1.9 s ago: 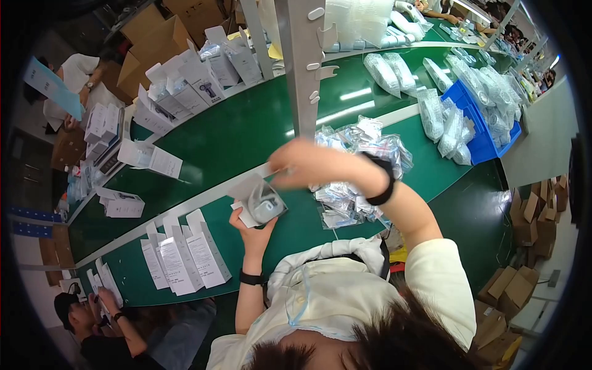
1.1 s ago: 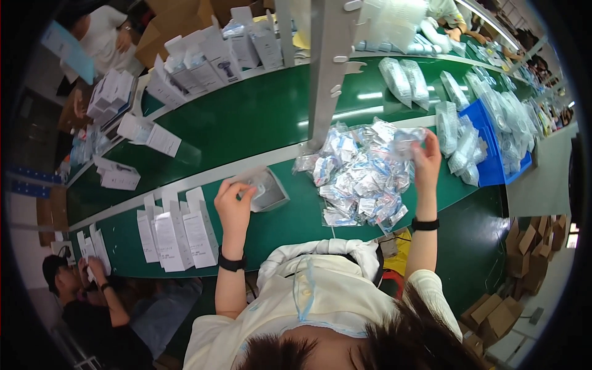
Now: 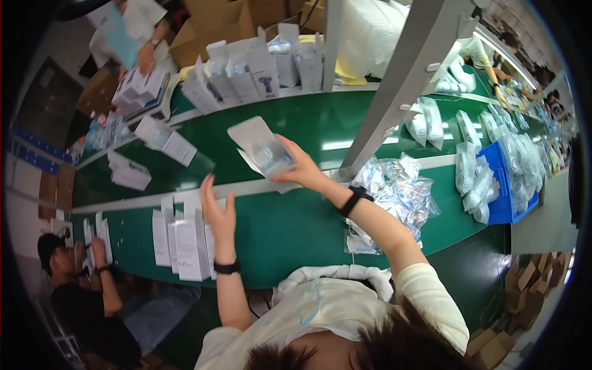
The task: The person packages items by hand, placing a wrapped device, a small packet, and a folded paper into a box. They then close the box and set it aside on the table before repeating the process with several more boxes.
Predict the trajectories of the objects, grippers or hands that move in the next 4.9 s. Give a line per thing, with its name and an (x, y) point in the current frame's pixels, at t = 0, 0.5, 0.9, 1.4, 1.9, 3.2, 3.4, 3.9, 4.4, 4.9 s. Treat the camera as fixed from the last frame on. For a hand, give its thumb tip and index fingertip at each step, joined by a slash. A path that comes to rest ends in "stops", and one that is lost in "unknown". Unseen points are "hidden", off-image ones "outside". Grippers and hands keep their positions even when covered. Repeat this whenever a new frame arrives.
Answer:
white product box: (265, 152) (215, 140) stops
white product box: (212, 248) (257, 231) (277, 235) (290, 203) (317, 193) (297, 212) (295, 214) (300, 211) (298, 214) (297, 208)
bubble-wrapped device: (416, 124) (416, 124) (409, 113) (379, 155) (423, 150) (310, 215) (306, 211) (306, 211) (306, 211) hidden
small clear accessory packet: hidden hidden hidden hidden hidden hidden (406, 167) (405, 169) (301, 228) (297, 220)
left hand: (233, 192)/(219, 180) (266, 227)/(254, 208) (285, 220)/(269, 196) (298, 218)/(277, 185) (326, 211)/(301, 197) (306, 231)/(278, 209) (297, 223)/(287, 212) (291, 211)/(285, 210) stops
right hand: (276, 180)/(278, 134) (339, 222)/(343, 213) (397, 128)/(403, 120) (366, 143)/(362, 121) (443, 147)/(463, 132) (418, 163)/(421, 156) (408, 173)/(411, 164) (421, 169)/(417, 157) (324, 228)/(316, 227) (313, 230)/(307, 221)

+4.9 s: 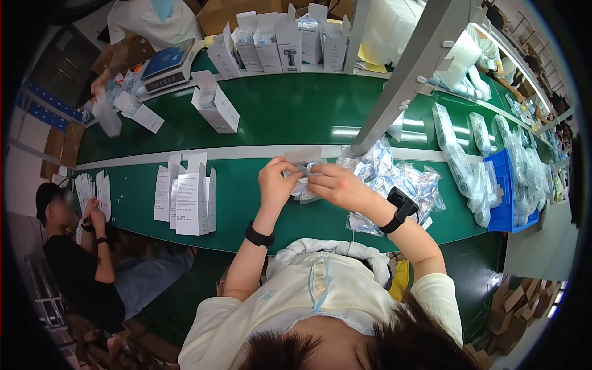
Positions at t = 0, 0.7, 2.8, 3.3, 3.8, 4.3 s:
white product box: (304, 176) (295, 161) (242, 105) stops
white product box: (192, 202) (192, 204) (302, 180) (292, 183) (285, 183) (298, 79)
white product box: hidden hidden (200, 203) (200, 203) (200, 203) (225, 204)
small clear accessory packet: (303, 185) (300, 169) hidden hidden hidden hidden
small clear accessory packet: hidden hidden (380, 154) (392, 156) (293, 194) (295, 97)
left hand: (299, 175)/(293, 172) (206, 217)/(187, 186) (308, 208)/(278, 189) (287, 188)/(279, 186) (279, 187)/(270, 177) (236, 214)/(224, 183)
right hand: (319, 195)/(315, 185) (304, 194)/(311, 145) (377, 159)/(384, 148) (387, 160)/(393, 150) (303, 213)/(298, 188) (291, 115)/(309, 87)

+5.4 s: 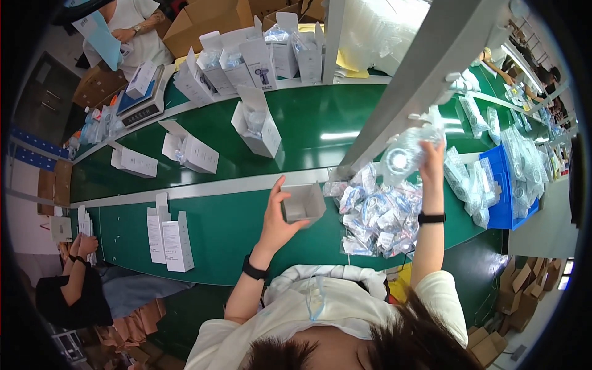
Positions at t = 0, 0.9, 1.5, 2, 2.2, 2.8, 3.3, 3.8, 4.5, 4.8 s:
white product box: (302, 203) (298, 218) (302, 226) (298, 215) (296, 210) (294, 212) (290, 211) (293, 214) (283, 164) (287, 121)
white product box: (178, 243) (178, 243) (178, 243) (178, 243) (178, 243) (178, 243) (178, 243) (178, 243) (184, 241) (261, 233)
bubble-wrapped device: (410, 151) (301, 222) (308, 237) (302, 221) (299, 215) hidden hidden hidden hidden hidden
small clear accessory packet: hidden hidden (371, 172) (375, 195) (316, 223) (312, 218) (295, 227) (298, 217) (289, 161) (286, 126)
left hand: (307, 221)/(287, 194) (282, 222)/(267, 198) (280, 198)/(265, 171) (301, 230)/(292, 205) (295, 221)/(293, 213) (290, 225)/(286, 220) (285, 208)/(280, 207) (283, 206)/(279, 205) (198, 247)/(182, 222) (269, 240)/(249, 206)
right hand: (421, 141)/(427, 128) (323, 219)/(321, 205) (374, 174)/(381, 163) (386, 190)/(393, 178) (335, 222)/(330, 210) (339, 214)/(321, 212) (310, 220)/(292, 218) (301, 245)/(295, 233) (284, 186)/(293, 143) (286, 149)/(302, 118)

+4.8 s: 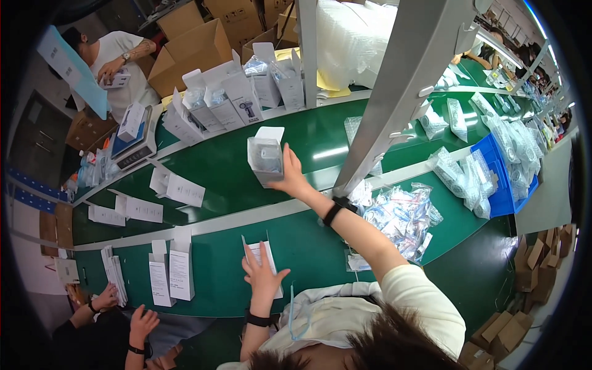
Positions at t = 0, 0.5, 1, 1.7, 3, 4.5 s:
white product box: (266, 158) (169, 199) stops
white product box: (263, 267) (267, 265) (306, 224) (315, 243) (302, 231) (236, 169)
white product box: (181, 269) (181, 269) (181, 269) (181, 269) (181, 269) (201, 269)
bubble-wrapped device: hidden hidden (407, 180) (339, 210) (308, 231) hidden
small clear accessory packet: hidden hidden hidden hidden (370, 201) (246, 161)
left hand: (273, 273)/(246, 244) (261, 246)/(244, 229) (309, 238)/(289, 218) (315, 246)/(294, 227) (301, 239)/(297, 232) (207, 265)/(190, 243)
right hand: (272, 184)/(282, 151) (370, 130)/(366, 126) (421, 168)/(413, 159) (342, 216)/(370, 196) (386, 196)/(388, 188) (312, 220)/(308, 194)

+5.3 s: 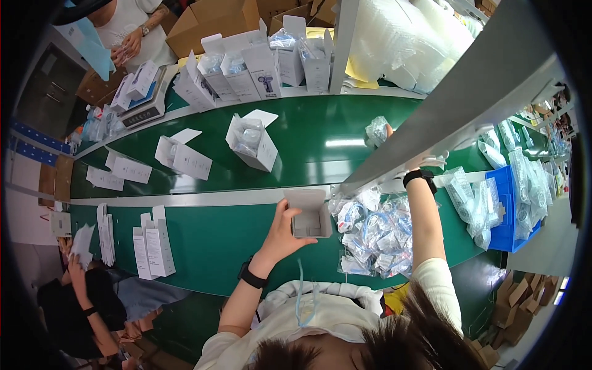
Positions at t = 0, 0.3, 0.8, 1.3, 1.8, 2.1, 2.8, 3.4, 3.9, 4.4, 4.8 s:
white product box: (309, 216) (311, 219) (300, 226) (287, 249) (288, 258) (290, 259) (273, 257) (269, 131) (255, 140) stops
white product box: hidden (163, 252) (163, 252) (163, 252) (163, 252) (163, 252) (163, 252) (196, 236) (248, 245) (262, 235) (306, 211)
bubble-wrapped device: (379, 132) (408, 175) (337, 211) (289, 241) (293, 251) (293, 251) hidden hidden hidden hidden hidden
small clear accessory packet: hidden hidden hidden (361, 210) (383, 186) (293, 230) (285, 234) (272, 127) hidden hidden hidden
left hand: (314, 242)/(299, 210) (316, 238)/(299, 212) (315, 227)/(282, 214) (294, 250)/(263, 239) (287, 242)/(277, 241) (279, 231)/(271, 229) (278, 233)/(268, 227) (209, 246)/(189, 221) (253, 233)/(232, 208) (265, 239)/(249, 213) (313, 229)/(295, 209)
right hand: (391, 130)/(401, 128) (417, 154)/(421, 137) (318, 213)/(361, 200) (350, 209)/(353, 199) (383, 192)/(390, 183) (314, 243)/(314, 235) (302, 262)/(293, 243) (270, 153)/(293, 114) (399, 160)/(398, 157) (417, 145)/(424, 133) (413, 211)/(428, 196)

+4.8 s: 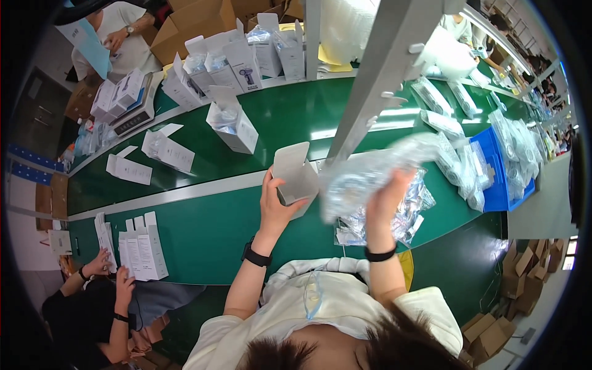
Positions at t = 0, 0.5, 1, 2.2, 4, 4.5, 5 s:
white product box: (296, 181) (279, 204) (281, 207) (274, 204) (263, 116) stops
white product box: (153, 250) (153, 250) (153, 250) (165, 247) (296, 186) (298, 182) (276, 204)
bubble-wrapped device: (375, 176) (286, 204) (283, 206) hidden hidden hidden hidden
bubble-wrapped device: (442, 124) (442, 124) (442, 124) (442, 124) (415, 132) (413, 149) (288, 211)
small clear accessory packet: hidden (334, 183) (348, 174) (281, 204) (272, 109) hidden hidden
left hand: (306, 201)/(285, 181) (294, 214)/(257, 198) (276, 207)/(268, 207) (168, 240)/(151, 235) (295, 217)/(276, 180) (305, 206)/(277, 184) (284, 208)/(252, 202)
right hand: (398, 168)/(412, 155) (322, 194)/(326, 178) (346, 183)/(353, 173) (290, 224)/(284, 211) (400, 130)/(403, 117) (419, 138)/(431, 120) (286, 193)/(289, 172)

